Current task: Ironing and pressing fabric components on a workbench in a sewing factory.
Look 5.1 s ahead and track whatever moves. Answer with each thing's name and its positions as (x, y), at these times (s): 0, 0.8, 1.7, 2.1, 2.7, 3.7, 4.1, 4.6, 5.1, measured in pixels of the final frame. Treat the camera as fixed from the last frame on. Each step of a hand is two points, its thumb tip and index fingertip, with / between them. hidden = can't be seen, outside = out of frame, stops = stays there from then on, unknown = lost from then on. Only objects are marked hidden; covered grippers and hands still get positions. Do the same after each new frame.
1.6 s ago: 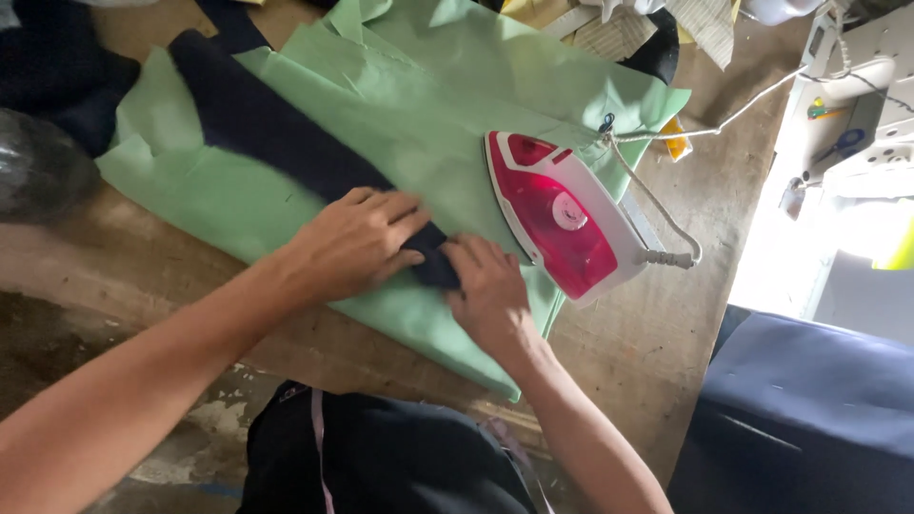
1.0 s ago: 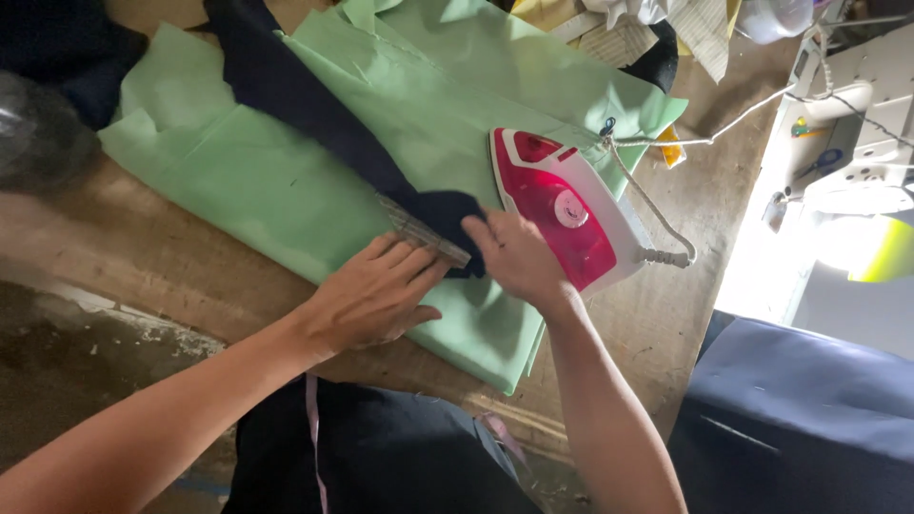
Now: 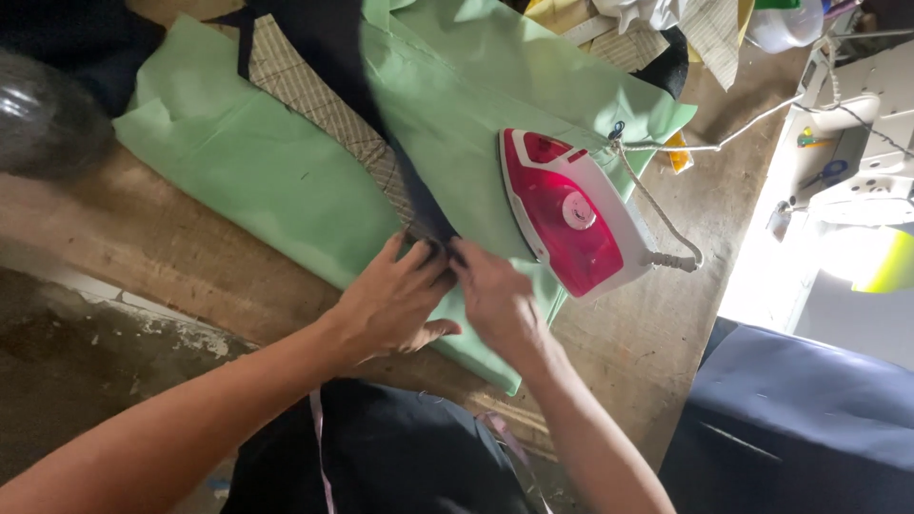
navy fabric collar piece: (357, 121) (343, 143) (325, 133) stops
pink and white electric iron: (576, 213) (576, 213) (556, 181) stops
left hand: (457, 332)/(453, 272) (422, 310)/(441, 228) (415, 312)/(435, 231) (417, 310)/(436, 231) (417, 312)/(436, 229) (408, 316)/(419, 238) (395, 311)/(405, 241) (379, 297)/(383, 199) (407, 269)/(402, 187)
right hand: (456, 265)/(454, 249) (578, 221)/(618, 183) (566, 137)/(565, 151) (556, 147)/(574, 114) (558, 146)/(565, 147) (410, 332)/(454, 243) (368, 315)/(409, 216) stops

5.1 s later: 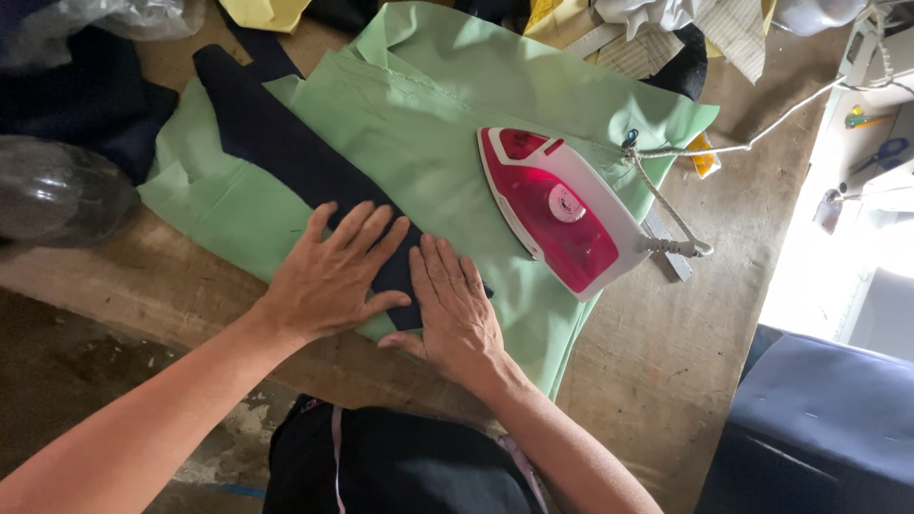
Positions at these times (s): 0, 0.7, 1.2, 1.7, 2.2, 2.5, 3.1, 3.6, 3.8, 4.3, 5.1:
left hand: (414, 304)/(405, 223) (395, 335)/(419, 247) (393, 340)/(419, 256) (389, 340)/(419, 260) (393, 340)/(420, 259) (394, 339)/(416, 259) (406, 304)/(404, 261) (404, 258)/(388, 225) (409, 234)/(388, 234) (406, 227)/(410, 201) (431, 283)/(400, 232)
right hand: (377, 348)/(414, 249) (397, 365)/(430, 265) (476, 278)/(481, 258) (477, 281)/(485, 289) (474, 275)/(480, 284) (477, 281)/(483, 288) (411, 322)/(432, 259) (427, 260)/(432, 256) (427, 262)/(430, 262) (436, 259)/(449, 263) (393, 355)/(428, 262)

